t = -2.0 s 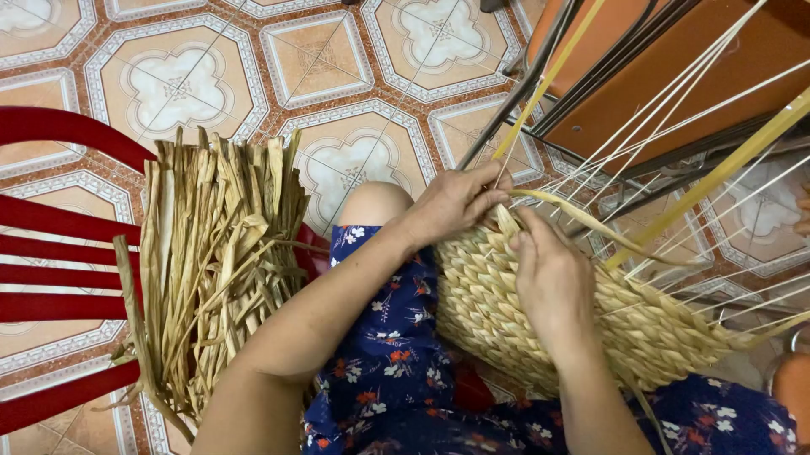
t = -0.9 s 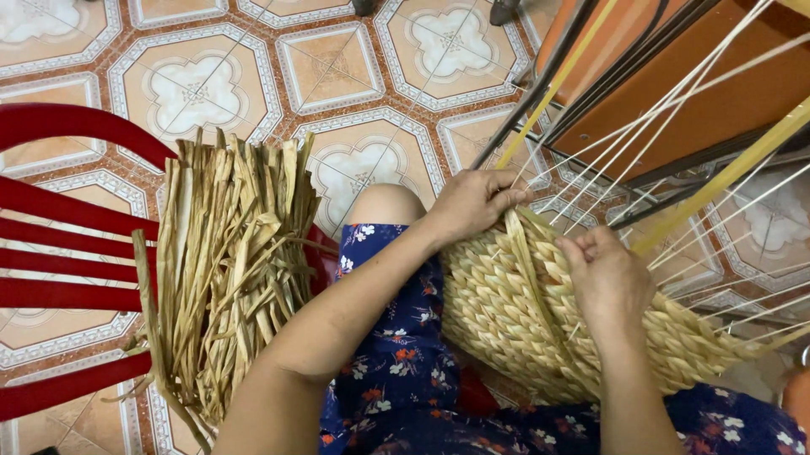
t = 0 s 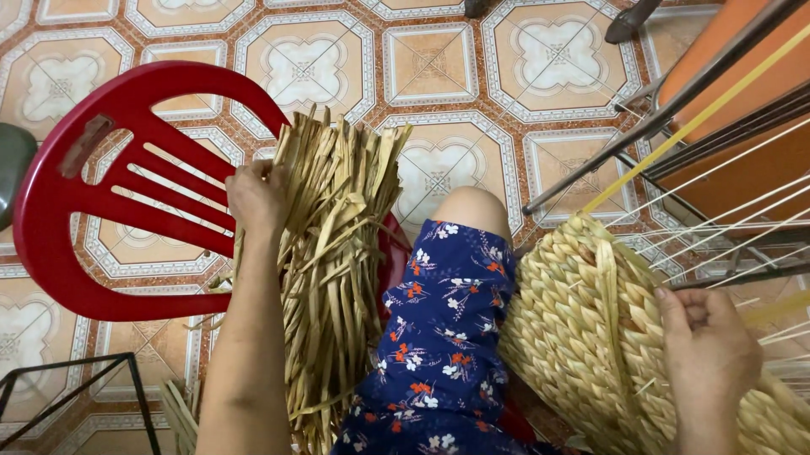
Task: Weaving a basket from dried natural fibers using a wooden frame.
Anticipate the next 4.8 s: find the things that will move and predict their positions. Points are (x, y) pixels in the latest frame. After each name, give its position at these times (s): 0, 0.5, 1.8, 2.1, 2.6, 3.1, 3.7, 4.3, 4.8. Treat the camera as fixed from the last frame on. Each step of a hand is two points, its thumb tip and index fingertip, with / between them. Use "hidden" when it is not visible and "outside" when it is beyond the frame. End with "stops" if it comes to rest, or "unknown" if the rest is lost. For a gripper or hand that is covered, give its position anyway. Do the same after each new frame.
woven basket on wooden frame: (620, 341) (632, 351) (640, 354) (634, 352) (639, 354) (641, 355) (641, 360) (637, 363) (638, 368)
flat dried fiber strand: (276, 177) (425, 219) (734, 349) (728, 342) (731, 340) (736, 331) (749, 362) (723, 358) (736, 362)
left hand: (279, 170)/(273, 170) (486, 213)/(490, 206) (598, 255)/(596, 245) (603, 257)/(596, 244) (624, 230)/(614, 216) (622, 230)/(615, 214) (633, 248)/(636, 238) (628, 234)/(623, 236) (627, 258)/(639, 257)
right hand: (661, 298)/(678, 315) (666, 318)/(681, 297) (617, 255)/(624, 257) (599, 247)/(612, 248) (576, 281)/(625, 261) (594, 260)/(607, 261) (651, 278)/(657, 270) (738, 272)/(723, 269) (655, 298)/(672, 279)

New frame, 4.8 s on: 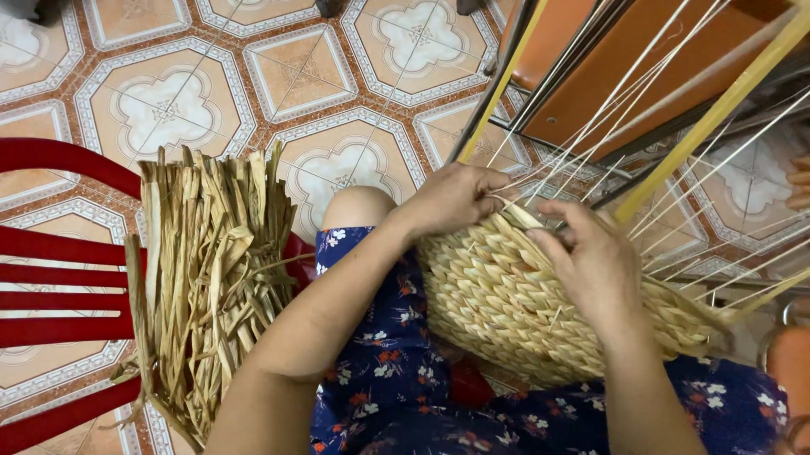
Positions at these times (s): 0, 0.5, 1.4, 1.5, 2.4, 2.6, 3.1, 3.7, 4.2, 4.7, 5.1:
flat dried fiber strand: (614, 268) (603, 257) (619, 268) (612, 260) (663, 242) (623, 273) (647, 280) (630, 293) (622, 319) (659, 238) (627, 272)
left hand: (504, 208)/(515, 204) (480, 187)/(484, 181) (523, 206)/(513, 200) (519, 201)/(523, 205) (519, 203)/(506, 196) (510, 208)/(504, 199) (524, 203)/(522, 193) (530, 205)/(530, 211) (529, 222)/(528, 218) (535, 223)/(514, 219) (524, 219)/(520, 215)
right hand: (537, 236)/(547, 214) (541, 233)/(560, 230) (544, 235)/(553, 213) (560, 227)/(567, 212) (552, 244)/(554, 231) (539, 221)/(535, 215) (571, 252)/(559, 243) (558, 248)/(576, 253) (525, 283)/(544, 270) (665, 268)/(671, 259) (563, 207)/(561, 197)

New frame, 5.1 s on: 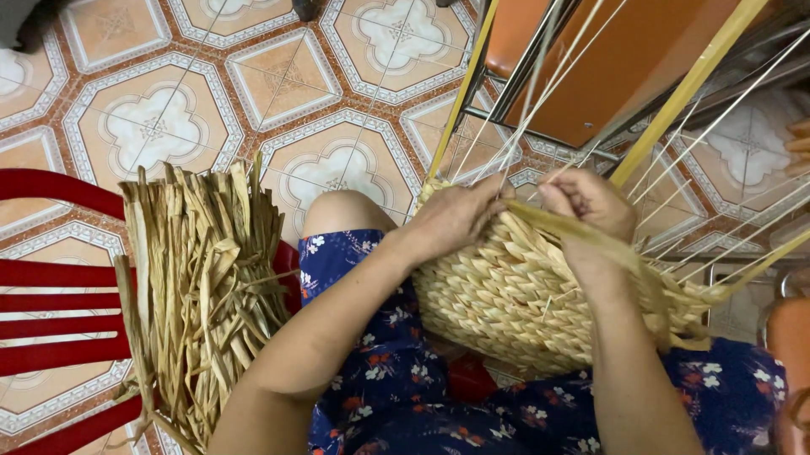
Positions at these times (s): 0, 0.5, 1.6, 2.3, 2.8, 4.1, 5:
flat dried fiber strand: (614, 250) (619, 242) (652, 237) (680, 247) (637, 270) (648, 267) (617, 311)
left hand: (507, 207)/(503, 203) (520, 208)/(513, 219) (536, 213)/(524, 209) (540, 209)/(542, 204) (541, 212)/(544, 208) (551, 220)/(544, 224) (543, 219)/(543, 209)
right hand: (544, 191)/(542, 181) (612, 235)/(603, 219) (601, 217)/(603, 211) (553, 235)/(548, 236) (602, 264)/(621, 270) (561, 232)/(562, 222) (596, 262)/(621, 280)

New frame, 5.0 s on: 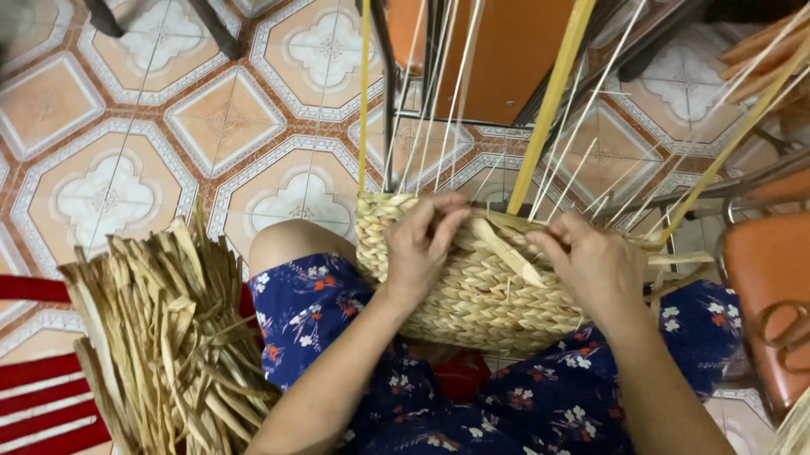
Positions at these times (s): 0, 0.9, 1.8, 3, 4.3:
flat dried fiber strand: (557, 278) (569, 317) (563, 313) (519, 358) (653, 197)
thin pale stick: hidden outside outside (555, 142) (569, 198)
left hand: (465, 210)/(462, 200) (483, 213)/(480, 209) (478, 211)/(473, 207) (471, 244)/(483, 237) (499, 211)/(485, 225)
right hand: (532, 235)/(560, 246) outside outside (537, 172)/(530, 172) (537, 225)/(539, 215)

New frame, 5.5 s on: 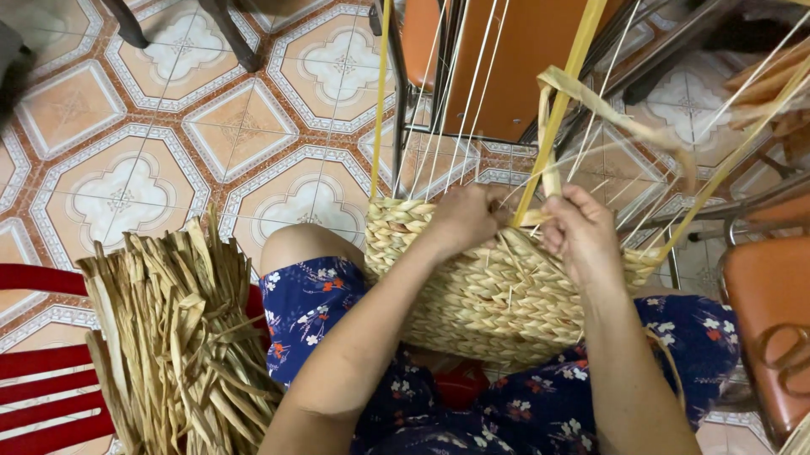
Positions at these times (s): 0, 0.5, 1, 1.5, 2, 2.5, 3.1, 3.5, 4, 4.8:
flat dried fiber strand: (557, 88) (598, 187) (648, 294) (611, 292) (570, 299) (584, 363) (572, 344) (656, 243) (652, 278) (614, 268)
thin pale stick: (582, 158) (500, 137) stops
left hand: (515, 220)/(516, 209) (501, 204)/(503, 210) (491, 240)/(512, 229) (522, 231)/(527, 223) (526, 219)/(515, 239) (553, 248)/(556, 229) (543, 228)/(539, 235) (542, 230)/(532, 231) (547, 232)/(552, 229) (540, 234)/(542, 222)
right hand: (550, 203)/(542, 194) (591, 260)/(584, 253) (548, 312)/(538, 307) (632, 267)/(626, 258) (585, 210)/(577, 209) (572, 262)/(598, 241) (554, 313)/(553, 308) (582, 259)/(578, 249) (589, 275)/(575, 264) (599, 292)/(618, 284)

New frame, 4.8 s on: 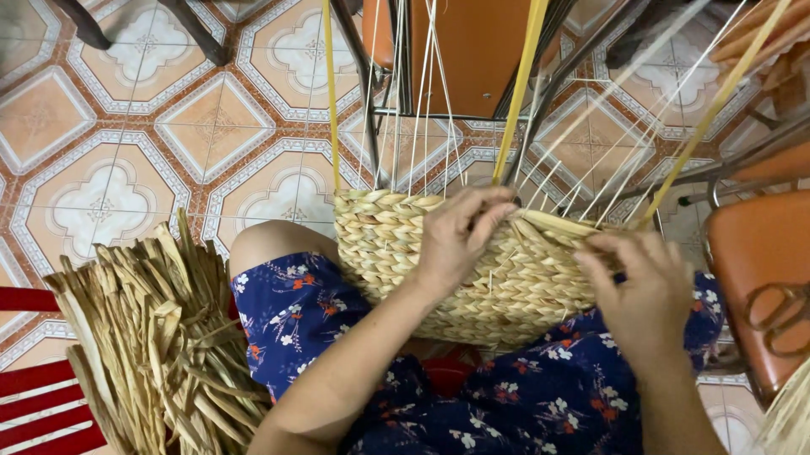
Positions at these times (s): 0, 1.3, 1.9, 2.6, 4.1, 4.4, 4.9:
left hand: (512, 207)/(514, 194) (532, 223)/(520, 225) (544, 212)/(537, 220) (547, 217)/(548, 218) (545, 214)/(545, 218) (549, 206)/(553, 209) (557, 204)/(549, 182)
right hand: (577, 260)/(596, 250) (546, 220)/(540, 210) (594, 223)/(624, 165) (625, 250)/(636, 248) (570, 223)/(566, 224) (587, 232)/(608, 205) (606, 228)/(625, 242)

